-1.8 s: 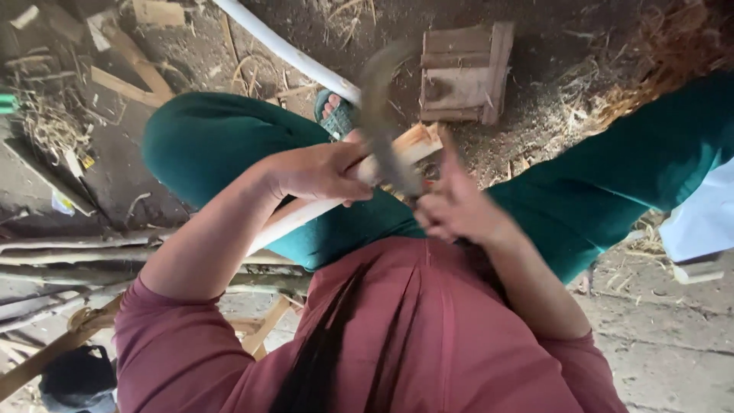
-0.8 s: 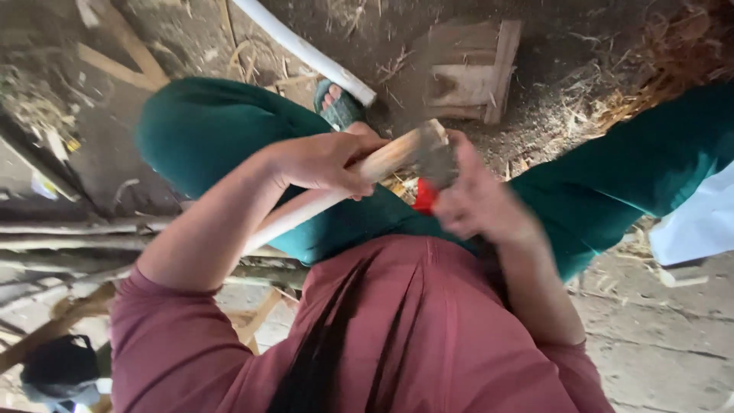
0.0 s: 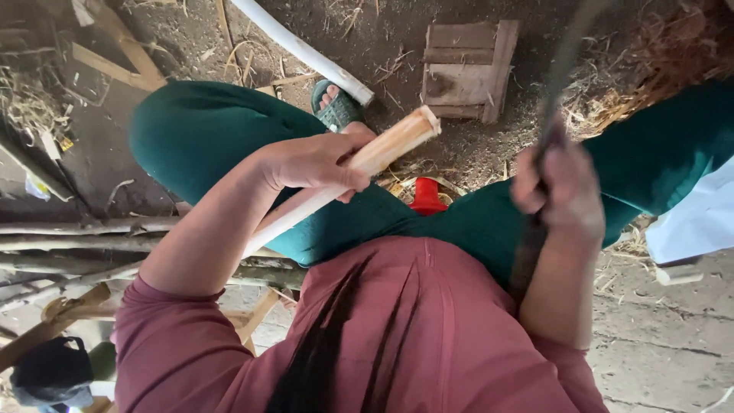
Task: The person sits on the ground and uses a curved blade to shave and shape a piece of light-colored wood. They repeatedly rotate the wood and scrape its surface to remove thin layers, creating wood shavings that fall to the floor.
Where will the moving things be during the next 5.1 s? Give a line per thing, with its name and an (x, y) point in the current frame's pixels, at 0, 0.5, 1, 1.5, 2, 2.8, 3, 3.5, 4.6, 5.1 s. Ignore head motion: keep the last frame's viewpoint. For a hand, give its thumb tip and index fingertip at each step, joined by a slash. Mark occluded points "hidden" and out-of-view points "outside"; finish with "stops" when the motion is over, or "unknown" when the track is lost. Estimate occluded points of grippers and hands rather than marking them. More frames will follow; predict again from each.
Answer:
curved sickle with dark handle: (548, 128) (450, 170) (551, 123) (442, 167) (462, 159) (410, 186) (397, 188) (530, 117) (409, 176) (395, 189)
left hand: (369, 180)/(384, 164) (380, 177)/(374, 181) (381, 185)/(385, 170) (380, 182)/(383, 170) (382, 184)/(388, 160) (370, 188)/(369, 173) (377, 190)/(371, 175) (366, 198)/(376, 171) (361, 185)/(373, 162) (358, 192)/(367, 178)
right hand: (540, 152)/(528, 119) (450, 180)/(439, 146) (542, 151)/(532, 138) (445, 178)/(463, 114) (457, 162)/(479, 103) (417, 190)/(469, 125) (415, 208)/(443, 135) (524, 156)/(534, 131) (415, 188)/(398, 162) (429, 199)/(416, 178)

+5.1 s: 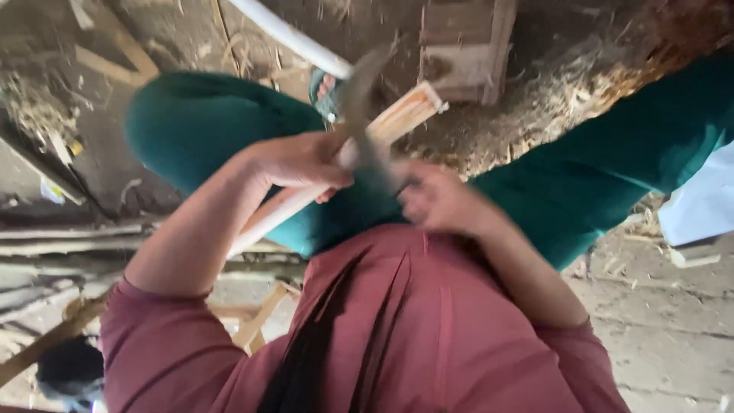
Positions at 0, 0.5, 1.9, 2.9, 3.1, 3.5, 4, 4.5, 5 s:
pale peeled wooden stick: (289, 203) (272, 193) (267, 184) (268, 196) (268, 198) (271, 195) (270, 198) stops
curved sickle with dark handle: (388, 181) (411, 168) (524, 104) (401, 169) (424, 153) (425, 149) (530, 112) (428, 148) (477, 121)
left hand: (347, 185)/(356, 171) (344, 182)/(345, 168) (321, 175)/(339, 166) (344, 183)/(345, 152) (344, 182)/(358, 135) (342, 178)/(353, 136) (338, 175)/(351, 140) (343, 183)/(350, 149) (329, 184)/(347, 148)
right hand: (422, 189)/(408, 169) (420, 179)/(407, 167) (500, 139)/(494, 133) (409, 180)/(400, 174) (432, 156)/(426, 158) (427, 166)/(419, 157) (534, 124)/(517, 150) (433, 155)/(424, 132) (503, 108)/(464, 123)

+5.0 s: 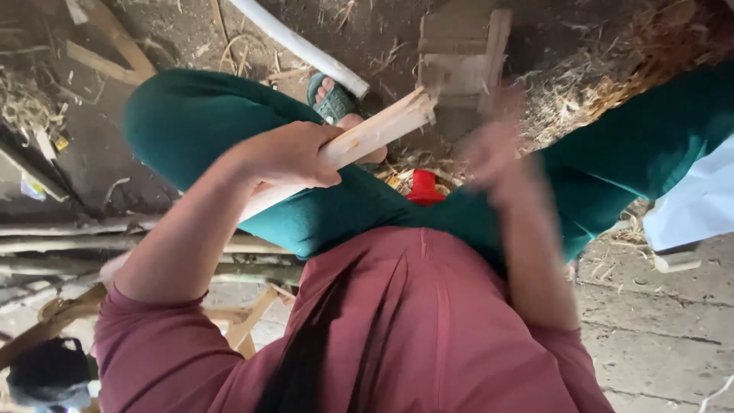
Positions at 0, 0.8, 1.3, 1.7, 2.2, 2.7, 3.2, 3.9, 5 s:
pale peeled wooden stick: (273, 196) (271, 197) (270, 189) (272, 188) (273, 196) (344, 151) (340, 144) stops
curved sickle with dark handle: (482, 120) (518, 94) (375, 188) (512, 116) (427, 149) (507, 116) (428, 142) (409, 154) (413, 153)
left hand: (332, 180)/(351, 144) (340, 183)/(357, 148) (342, 171)/(362, 156) (344, 173)/(361, 146) (345, 176)/(355, 142) (353, 176)/(353, 131) (350, 166)/(357, 127) (342, 173)/(347, 138) (345, 171)/(351, 135)
right hand: (508, 108)/(468, 122) (509, 111)/(529, 64) (385, 196)/(371, 181) (507, 128)/(482, 123) (439, 158)/(435, 133) (505, 111)/(490, 131) (431, 151)/(420, 147) (426, 158)/(420, 159) (419, 156)/(403, 148)

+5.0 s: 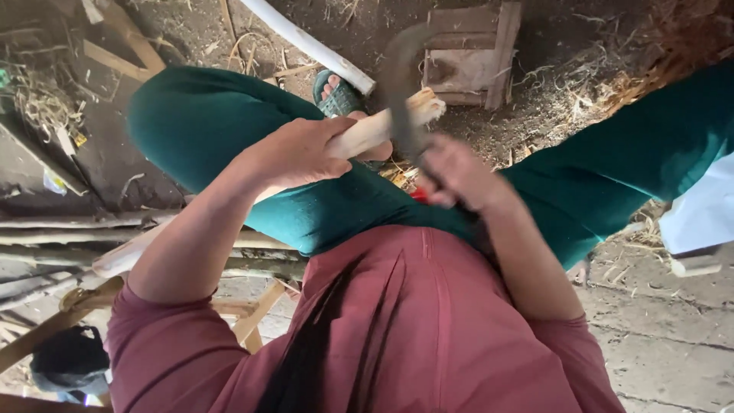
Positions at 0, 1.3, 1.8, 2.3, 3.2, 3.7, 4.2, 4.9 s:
pale peeled wooden stick: (344, 145) (342, 149) (272, 181) (274, 174) (267, 183) (270, 176) (269, 179) (273, 197)
curved sickle with dark handle: (417, 154) (440, 145) (426, 163) (442, 152) (405, 172) (385, 180) (399, 175) (433, 155)
left hand: (349, 172)/(354, 136) (350, 176)/(357, 130) (340, 165)/(357, 138) (338, 163)/(339, 163) (341, 162)/(350, 157) (342, 157)/(334, 158) (336, 166)/(320, 172) (354, 175)/(359, 136)
right hand: (423, 158)/(407, 149) (438, 149)/(450, 92) (431, 165)/(427, 122) (449, 164)/(485, 89) (434, 170)/(458, 127) (400, 206)/(409, 147) (414, 183)/(421, 192) (437, 155)/(416, 149)

